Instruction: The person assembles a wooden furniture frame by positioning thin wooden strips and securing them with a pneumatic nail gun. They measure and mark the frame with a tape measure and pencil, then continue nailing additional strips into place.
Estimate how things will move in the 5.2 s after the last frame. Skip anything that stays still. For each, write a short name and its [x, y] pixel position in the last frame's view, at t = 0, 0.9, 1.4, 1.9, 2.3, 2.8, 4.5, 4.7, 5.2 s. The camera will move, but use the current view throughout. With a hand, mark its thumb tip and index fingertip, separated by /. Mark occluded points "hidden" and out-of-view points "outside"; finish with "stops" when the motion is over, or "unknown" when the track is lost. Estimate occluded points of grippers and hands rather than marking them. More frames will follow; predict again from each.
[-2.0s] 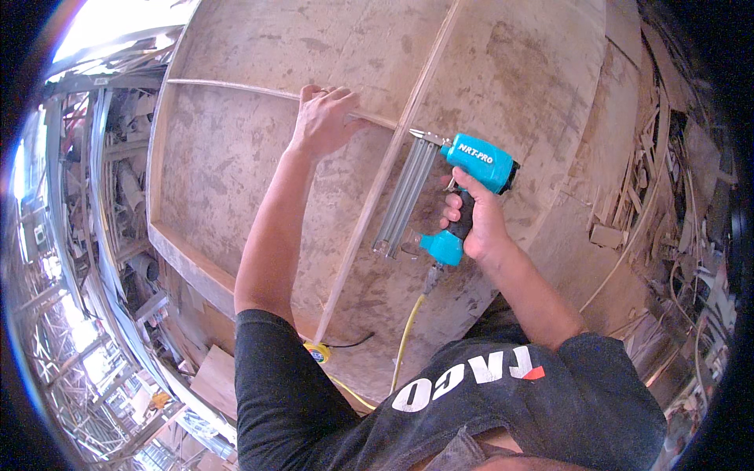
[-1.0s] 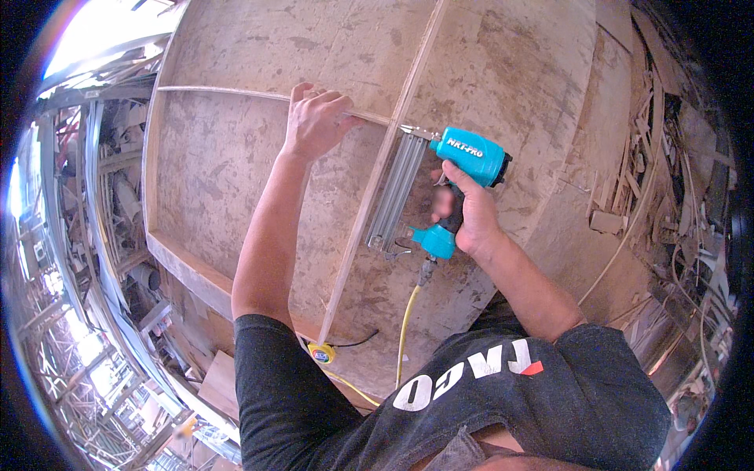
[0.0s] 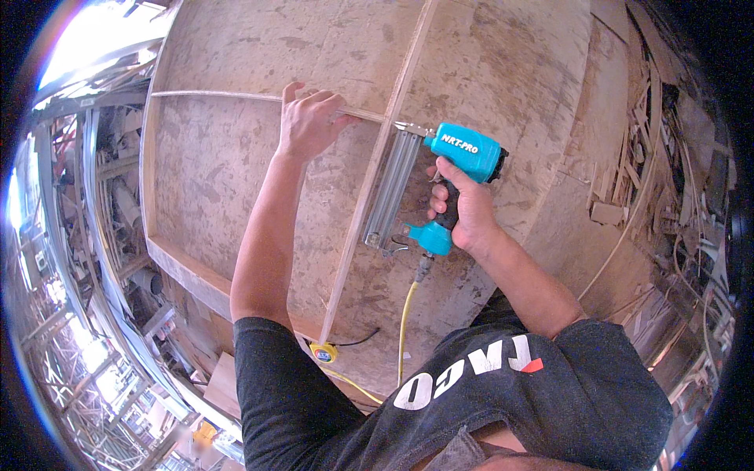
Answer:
turquoise pneumatic nail gun: [441, 179] [441, 179] [438, 178] [435, 177] [434, 177] [435, 178] [466, 130] [523, 171] [622, 231]
yellow air hose: [402, 344] [402, 344] [402, 344] [402, 344] [402, 344] [402, 344] [372, 449] [391, 397] [423, 337]
left hand: [354, 118]/[342, 103] [353, 117]/[342, 106] [349, 116]/[339, 104] [334, 115]/[337, 106] [335, 114]/[336, 107] [334, 115]/[335, 108] [359, 400]/[363, 404] [356, 373]/[366, 367] [315, 425]/[314, 422]
right hand: [440, 160]/[432, 174] [440, 160]/[431, 172] [438, 159]/[430, 175] [434, 157]/[429, 173] [434, 155]/[427, 172] [434, 155]/[427, 174] [474, 88]/[455, 110] [548, 122]/[511, 141] [655, 206]/[629, 201]

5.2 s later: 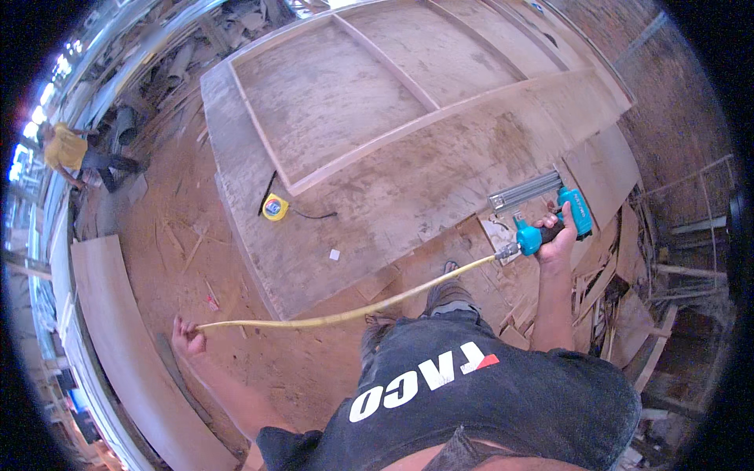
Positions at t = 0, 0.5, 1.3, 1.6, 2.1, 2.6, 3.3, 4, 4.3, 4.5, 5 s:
turquoise pneumatic nail gun: [545, 217] [571, 184] [568, 154] [543, 138] [505, 137] [503, 133] [503, 133] [527, 120] [552, 101] [550, 100] [545, 101]
yellow air hose: [324, 320] [338, 328] [383, 262] [485, 142] [470, 167] [479, 162] [479, 162] [538, 134] [556, 89] [554, 92] [551, 105]
left hand: [173, 316]/[175, 311] [163, 300]/[165, 294] [267, 257]/[274, 260] [281, 263]/[295, 272] [354, 231]/[356, 250] [386, 213]/[382, 220] [416, 194]/[412, 197] [473, 73]/[469, 69] [500, 63]/[511, 53] [499, 71]/[507, 67] [502, 73]/[502, 71]
right hand: [568, 204]/[552, 204] [585, 174]/[579, 184] [576, 142]/[573, 149] [548, 126]/[546, 132] [505, 127]/[505, 133] [507, 135]/[511, 138] [512, 156]/[515, 164] [523, 121]/[522, 126] [552, 101]/[544, 106] [551, 100]/[542, 104] [545, 101]/[536, 104]

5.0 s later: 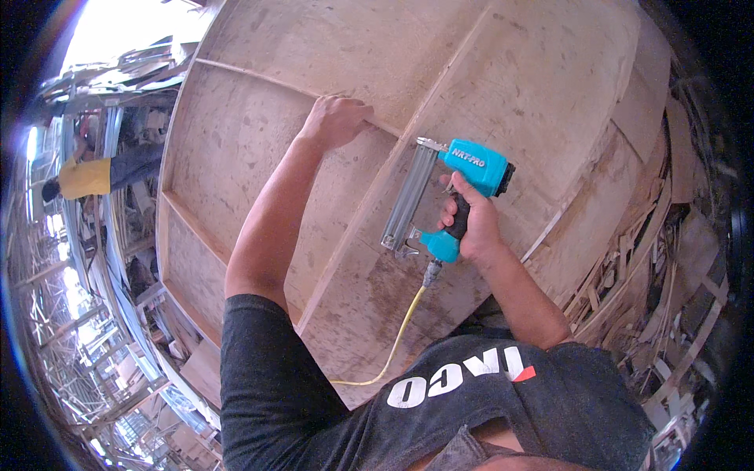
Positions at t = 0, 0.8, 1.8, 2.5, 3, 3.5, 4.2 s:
right hand: [457, 173]/[443, 181] [460, 177]/[443, 184] [457, 179]/[442, 187] [453, 179]/[440, 193] [451, 179]/[438, 192] [449, 182]/[438, 195] [450, 185]/[438, 199]

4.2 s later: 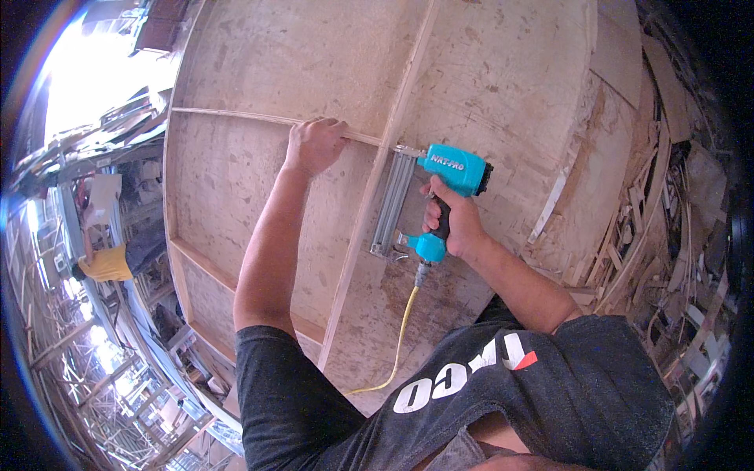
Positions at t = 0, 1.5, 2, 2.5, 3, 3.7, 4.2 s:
turquoise pneumatic nail gun: [431, 198] [564, 131] [536, 46] [536, 26] [530, 24] stops
yellow air hose: [398, 353] [461, 362] [496, 181] [537, 141] [549, 146] [544, 155] [544, 165]
left hand: [342, 140]/[342, 129] [301, 119]/[289, 99] outside outside outside outside outside
right hand: [434, 178]/[426, 193] [581, 108]/[563, 118] [552, 26]/[538, 37] [540, 7]/[530, 21] [533, 7]/[521, 22] stops

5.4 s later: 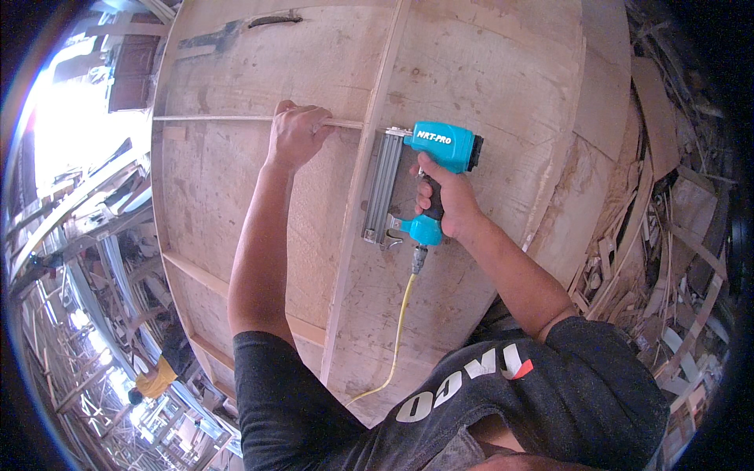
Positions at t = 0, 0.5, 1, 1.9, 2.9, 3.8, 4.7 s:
turquoise pneumatic nail gun: [422, 178] [420, 180] [423, 177] [439, 188] [355, 394] [355, 394] hidden
yellow air hose: [396, 353] [396, 353] [396, 353] [385, 382] [346, 275] stops
left hand: [328, 128]/[327, 116] [329, 124]/[326, 116] [331, 125]/[327, 116] [345, 378]/[339, 381] [367, 435]/[363, 437] [398, 454]/[402, 448] [410, 462]/[408, 456]
right hand: [422, 154]/[415, 173] [422, 155]/[415, 174] [424, 154]/[415, 172] [464, 155]/[460, 147] [334, 404]/[317, 400] [376, 413]/[362, 401] [363, 402]/[347, 393]

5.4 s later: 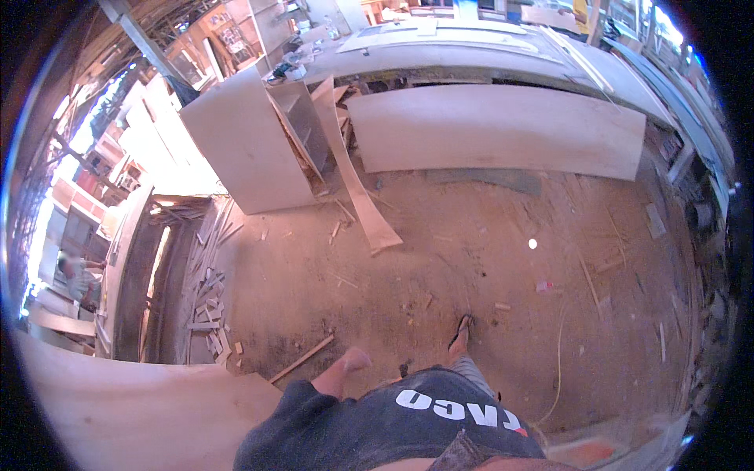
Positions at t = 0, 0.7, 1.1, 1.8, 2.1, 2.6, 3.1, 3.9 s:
long tapered plywood offcut: [348, 171] [348, 171] [348, 171] [348, 171] [332, 154] [335, 148] [287, 89] [252, 103]
left hand: [365, 366]/[364, 365] [370, 306]/[368, 309] [332, 217]/[330, 222] [382, 224]/[378, 226] [386, 232]/[387, 238] [374, 238]/[375, 247] [345, 227]/[346, 233] [270, 150]/[270, 154]
right hand: [507, 394]/[514, 394] [475, 189]/[479, 196] [484, 198]/[491, 206] [349, 93]/[354, 98] [332, 110]/[338, 114] [332, 115]/[336, 118] [295, 72]/[299, 77] [278, 102]/[283, 105]

